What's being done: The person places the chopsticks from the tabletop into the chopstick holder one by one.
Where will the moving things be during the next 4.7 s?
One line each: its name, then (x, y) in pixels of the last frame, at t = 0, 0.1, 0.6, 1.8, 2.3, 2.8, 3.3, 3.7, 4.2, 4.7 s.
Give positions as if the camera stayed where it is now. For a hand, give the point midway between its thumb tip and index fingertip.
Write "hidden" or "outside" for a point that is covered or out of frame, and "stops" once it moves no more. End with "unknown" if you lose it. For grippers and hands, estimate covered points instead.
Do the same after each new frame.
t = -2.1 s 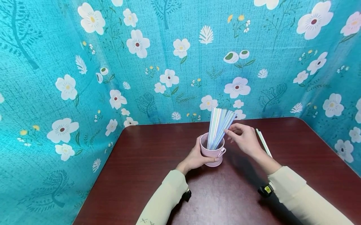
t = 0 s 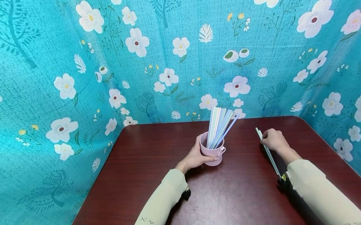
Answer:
pale green chopstick: (267, 151) (267, 151) (265, 151) (259, 154) (257, 154) (253, 140) (254, 125) (255, 117) (255, 110) (241, 113)
right hand: (266, 140) (266, 141) (265, 143) (258, 146) (256, 146) (253, 132) (258, 114) (260, 108) (261, 102) (248, 106)

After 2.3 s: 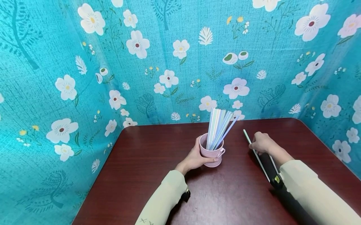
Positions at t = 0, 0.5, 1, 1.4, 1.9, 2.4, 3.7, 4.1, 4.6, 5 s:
pale green chopstick: (256, 155) (252, 141) (253, 126) (254, 118) (254, 111) (240, 114) (222, 130) (223, 131) (224, 131) hidden
right hand: (255, 148) (252, 133) (257, 116) (259, 109) (260, 103) (247, 107) (223, 130) (224, 131) (229, 129) (243, 118)

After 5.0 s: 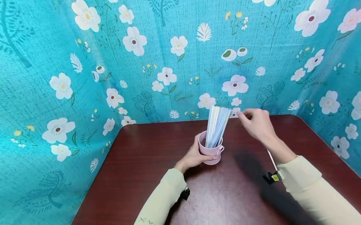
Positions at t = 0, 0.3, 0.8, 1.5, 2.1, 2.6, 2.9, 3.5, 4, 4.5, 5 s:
pale pink chopstick: (267, 150) (267, 150) (267, 150) (268, 151) (270, 155) (269, 156) (265, 150) (257, 137) (251, 117) (248, 109) (239, 112)
right hand: (242, 116) (251, 112) (263, 122) (269, 140) (268, 144) (267, 144) (263, 139) (258, 125) (257, 108) (255, 101) (244, 106)

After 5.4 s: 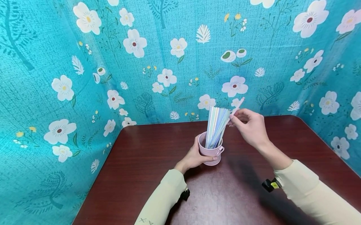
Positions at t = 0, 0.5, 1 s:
pale pink chopstick: (230, 119) (223, 128) hidden
right hand: (234, 117) (225, 127) unknown

